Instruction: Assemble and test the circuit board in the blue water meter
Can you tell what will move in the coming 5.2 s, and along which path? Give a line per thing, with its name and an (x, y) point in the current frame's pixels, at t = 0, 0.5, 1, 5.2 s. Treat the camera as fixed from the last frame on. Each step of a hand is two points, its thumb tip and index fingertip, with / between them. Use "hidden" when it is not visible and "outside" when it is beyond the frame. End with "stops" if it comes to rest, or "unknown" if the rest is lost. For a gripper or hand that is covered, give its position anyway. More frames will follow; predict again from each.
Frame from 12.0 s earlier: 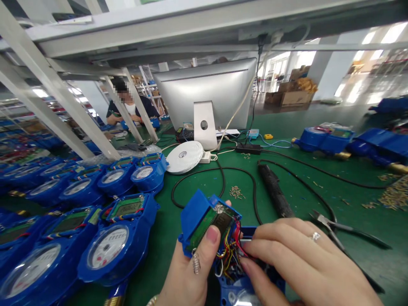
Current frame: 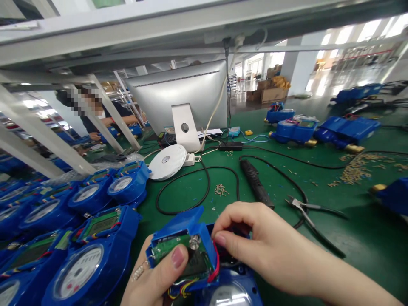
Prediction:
green LCD circuit board in blue holder: hidden hidden (184, 265) (240, 240)
red and black wire bundle: (217, 255) (226, 255) (224, 278) hidden
right hand: (218, 238)/(217, 247) (230, 243)/(231, 251) (212, 259)/(213, 265) (258, 244)/(248, 232)

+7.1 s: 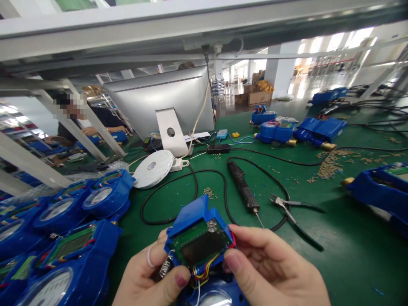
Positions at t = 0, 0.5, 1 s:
green LCD circuit board in blue holder: (200, 240) (197, 225) (189, 221)
red and black wire bundle: (233, 241) (223, 225) (210, 220)
left hand: (193, 263)/(198, 243) (184, 250)/(179, 272) (178, 237)/(174, 265)

